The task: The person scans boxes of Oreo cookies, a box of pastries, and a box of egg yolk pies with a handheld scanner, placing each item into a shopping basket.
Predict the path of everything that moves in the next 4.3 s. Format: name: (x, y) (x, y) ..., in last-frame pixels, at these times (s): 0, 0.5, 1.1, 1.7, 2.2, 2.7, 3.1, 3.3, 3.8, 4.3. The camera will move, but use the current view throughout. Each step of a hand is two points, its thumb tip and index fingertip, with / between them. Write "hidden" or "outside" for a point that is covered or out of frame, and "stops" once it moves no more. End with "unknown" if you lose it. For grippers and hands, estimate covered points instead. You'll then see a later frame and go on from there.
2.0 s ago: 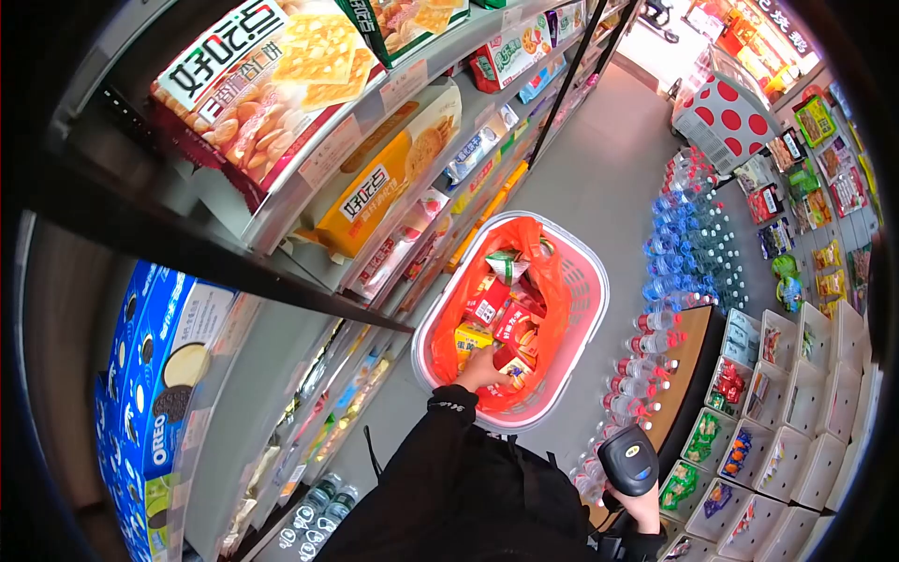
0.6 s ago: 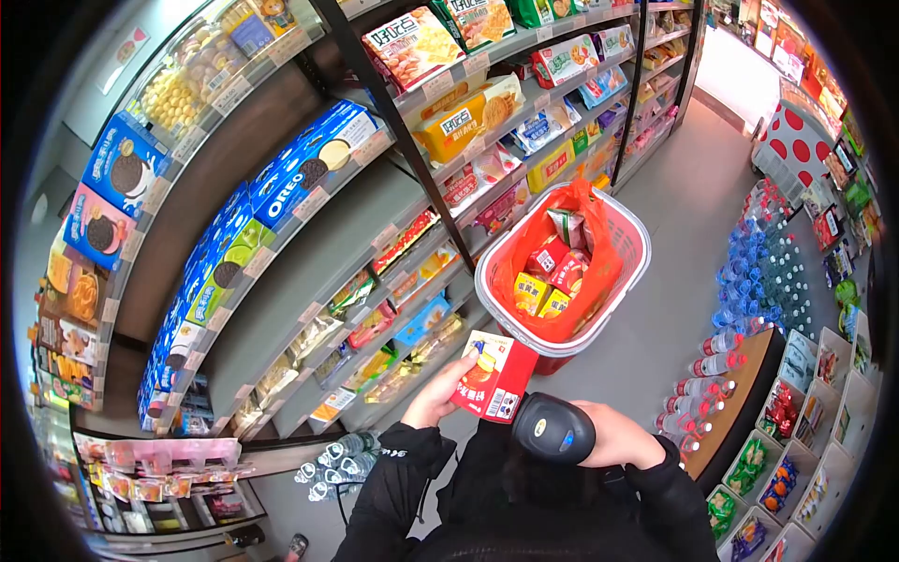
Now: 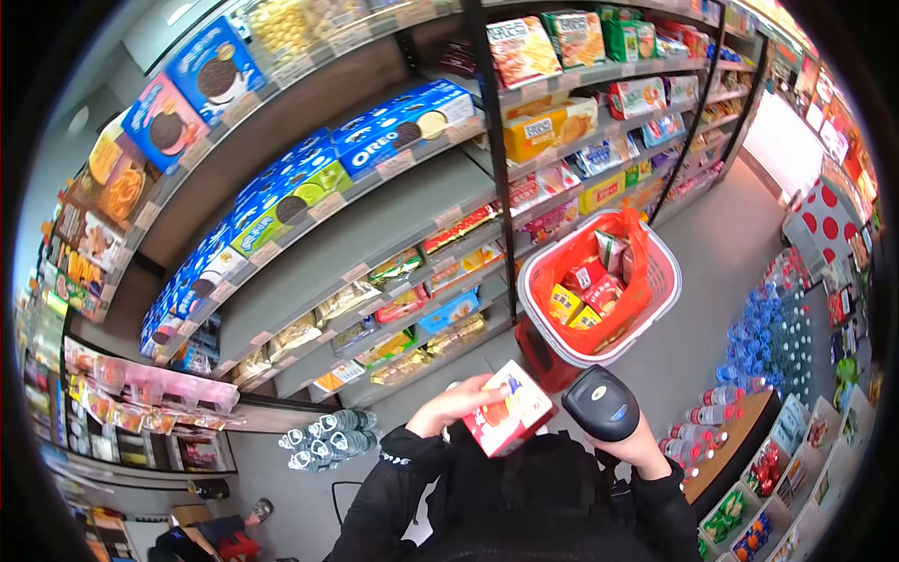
black handheld barcode scanner: (601, 403) (461, 364) (313, 304) (313, 318) (245, 331) (245, 330) (222, 335) (221, 329) stops
red Orion pie box: (507, 407) (435, 425) (314, 365) (226, 330) (234, 325) (232, 324) (219, 327) (217, 325) hidden hidden
left hand: (508, 388)/(515, 386) (430, 411)/(436, 397) (259, 341)/(285, 334) (227, 350)/(208, 321) (227, 334)/(225, 316) (227, 350)/(210, 333) (220, 354)/(203, 336) (218, 348)/(202, 331) (222, 340)/(211, 321) (220, 338)/(210, 321)
right hand: (583, 439)/(590, 397) (444, 403)/(450, 369) (305, 339)/(314, 316) (308, 352)/(315, 327) (249, 355)/(246, 334) (253, 352)/(246, 332) (231, 352)/(228, 341) (228, 344)/(230, 334) (222, 336)/(227, 328) (221, 336)/(226, 331)

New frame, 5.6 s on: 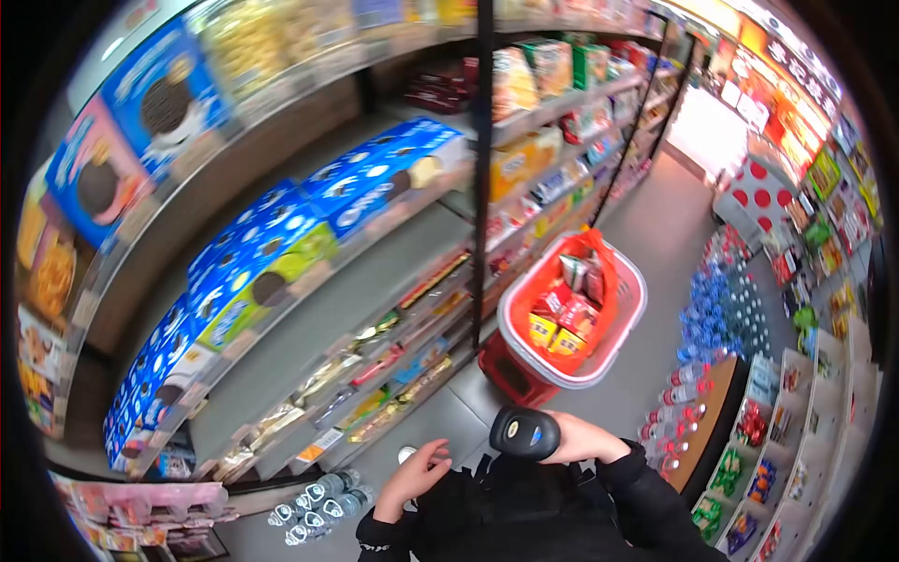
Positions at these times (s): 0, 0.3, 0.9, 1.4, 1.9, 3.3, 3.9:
black handheld barcode scanner: (524, 433) (636, 413) (669, 415) (663, 387) (657, 373) (665, 402) (681, 445)
red Orion pie box: (576, 313) (576, 313) (576, 313) (576, 313) (581, 317) (600, 348) (624, 392)
left hand: (448, 463)/(445, 443) (537, 443)/(535, 425) (570, 378)/(569, 368) (566, 313)/(563, 306) (583, 316)/(572, 301) (586, 317)/(589, 318) (610, 353)/(617, 343)
right hand: (535, 460)/(521, 428) (638, 437)/(634, 408) (662, 434)/(666, 414) (652, 402)/(660, 387) (643, 383)/(654, 374) (666, 425)/(662, 391) (676, 470)/(677, 434)

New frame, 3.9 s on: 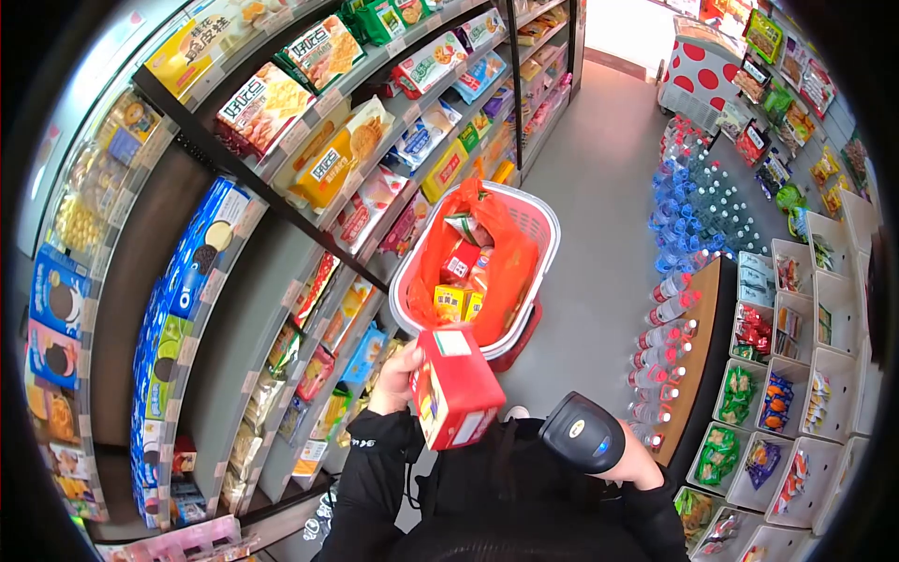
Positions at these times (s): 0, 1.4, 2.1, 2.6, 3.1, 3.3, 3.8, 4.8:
black handheld barcode scanner: (582, 433) (552, 443) (584, 417) (506, 419) (319, 439) (271, 443) (211, 473) (228, 489)
red Orion pie box: (455, 388) (527, 363) (503, 387) (453, 465) (314, 482) (273, 486) (177, 492) (181, 496)
left hand: (415, 350)/(456, 323) (491, 357)/(521, 354) (474, 372)/(478, 362) (459, 443)/(457, 396) (307, 460)/(322, 434) (262, 468)/(274, 445) (196, 500)/(171, 480) (187, 500)/(174, 489)
right hand: (578, 465)/(573, 420) (560, 467)/(563, 441) (571, 454)/(575, 419) (489, 459)/(498, 420) (322, 475)/(325, 444) (279, 476)/(279, 448) (223, 495)/(213, 475) (245, 507)/(232, 492)

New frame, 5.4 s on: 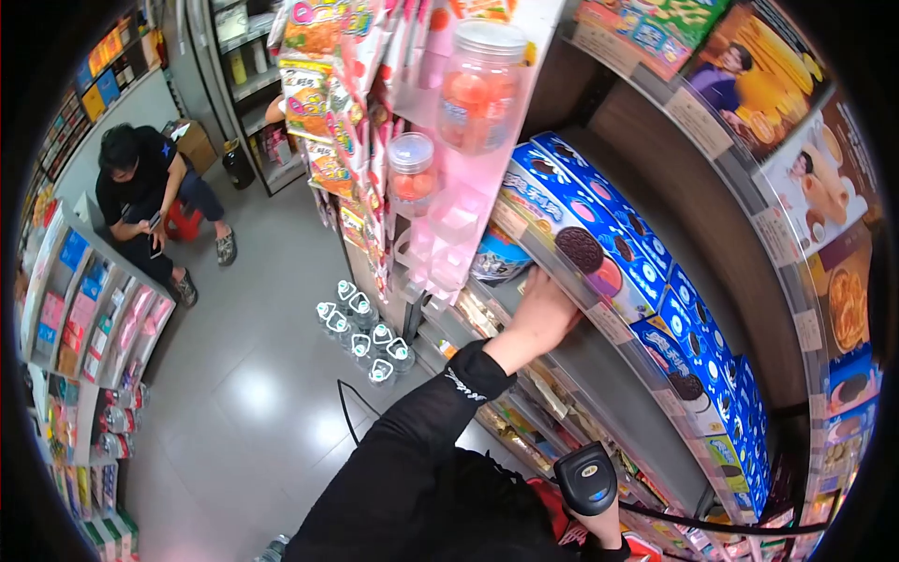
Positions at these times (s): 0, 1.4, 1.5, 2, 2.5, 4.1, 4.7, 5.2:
black handheld barcode scanner: (586, 478) (618, 541) (619, 552) outside outside outside outside outside
red Orion pie box: (573, 318) hidden hidden (607, 342) stops
red Orion pie box: (615, 557) (615, 557) (615, 557) (615, 557) (615, 557) outside outside outside
left hand: (580, 314)/(588, 285) (586, 405)/(603, 388) (586, 446)/(602, 438) outside outside outside/(635, 560) outside outside
right hand: (561, 502)/(575, 474) (602, 558)/(623, 533) outside/(623, 545) outside outside outside outside outside

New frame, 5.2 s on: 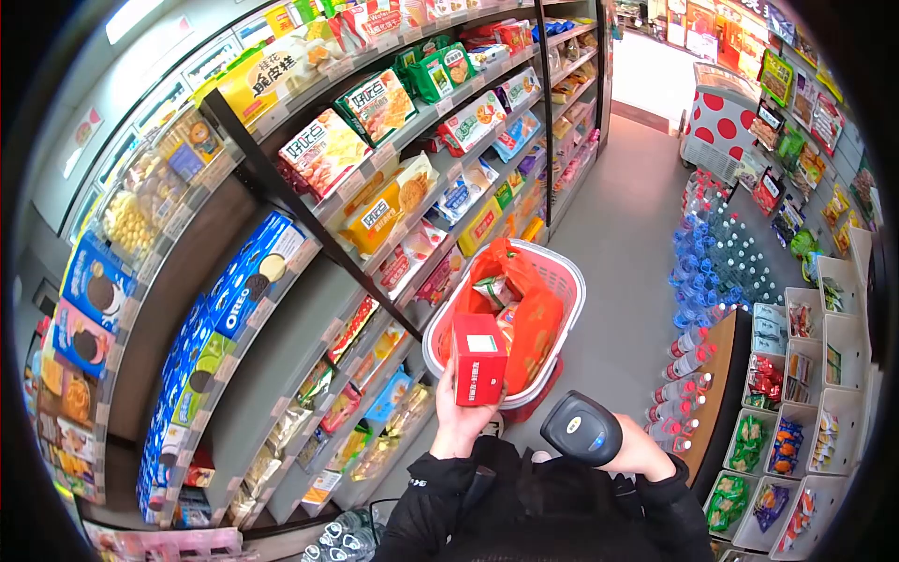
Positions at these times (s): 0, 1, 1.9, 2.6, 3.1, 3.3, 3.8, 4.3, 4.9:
black handheld barcode scanner: (582, 429) (615, 455) (612, 427) (638, 422) (601, 480) (604, 480) (601, 487) (604, 485) (613, 483)
red Orion pie box: (478, 360) (528, 435) (559, 473) (509, 475) (496, 497) (500, 498) (493, 513) stops
left hand: (453, 360)/(478, 350) (512, 457)/(510, 420) (552, 486)/(539, 414) (479, 479)/(508, 424) (486, 485)/(529, 463) (488, 486)/(531, 465) (482, 503)/(524, 480) (475, 515)/(518, 488) (477, 509)/(518, 479)
right hand: (584, 460)/(578, 417) (617, 488)/(608, 444) (595, 473)/(598, 425) (621, 461)/(619, 422) (617, 499)/(595, 478) (619, 499)/(599, 479) (618, 506)/(596, 486) (620, 504)/(598, 484) (629, 509)/(608, 481)

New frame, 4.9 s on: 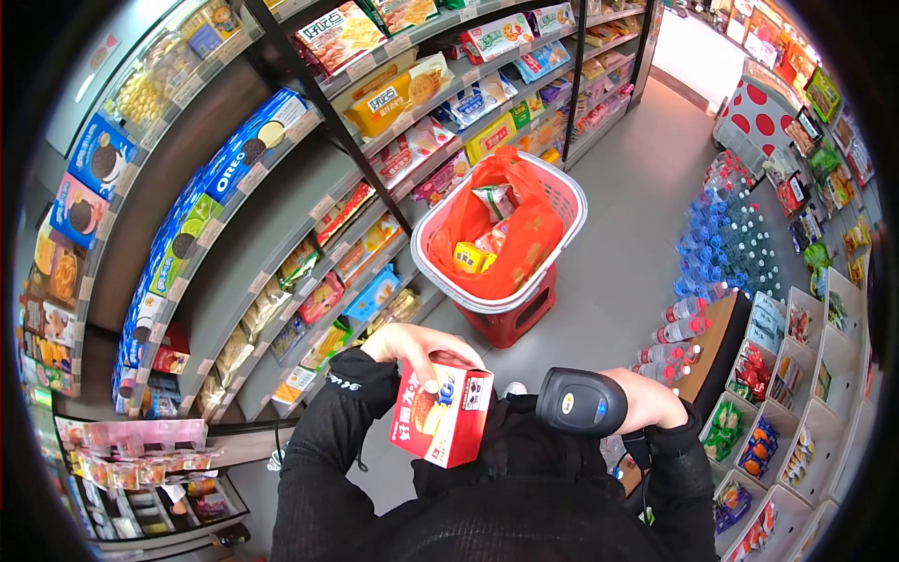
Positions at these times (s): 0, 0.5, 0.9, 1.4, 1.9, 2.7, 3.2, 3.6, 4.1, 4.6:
black handheld barcode scanner: (582, 402) (586, 404) (582, 399) (577, 341) (450, 322) (225, 363) (204, 354) (213, 342) (214, 350) (211, 355)
red Orion pie box: (441, 410) (439, 410) (443, 409) (440, 343) (309, 331) (208, 385) (188, 412) (211, 390) stops
left hand: (426, 395)/(479, 376) (425, 395)/(479, 375) (428, 392)/(481, 372) (411, 336)/(428, 326) (280, 350)/(310, 330) (194, 400)/(210, 381) (181, 432)/(161, 400) (219, 413)/(197, 378) (195, 392)/(208, 375) (195, 397)/(208, 383)
right hand: (595, 439)/(577, 398) (600, 436)/(580, 400) (594, 437)/(574, 396) (558, 383)/(566, 339) (439, 362)/(436, 323) (231, 392)/(223, 359) (210, 388)/(204, 358) (215, 372)/(216, 350) (217, 378)/(217, 352) (216, 384)/(215, 361)

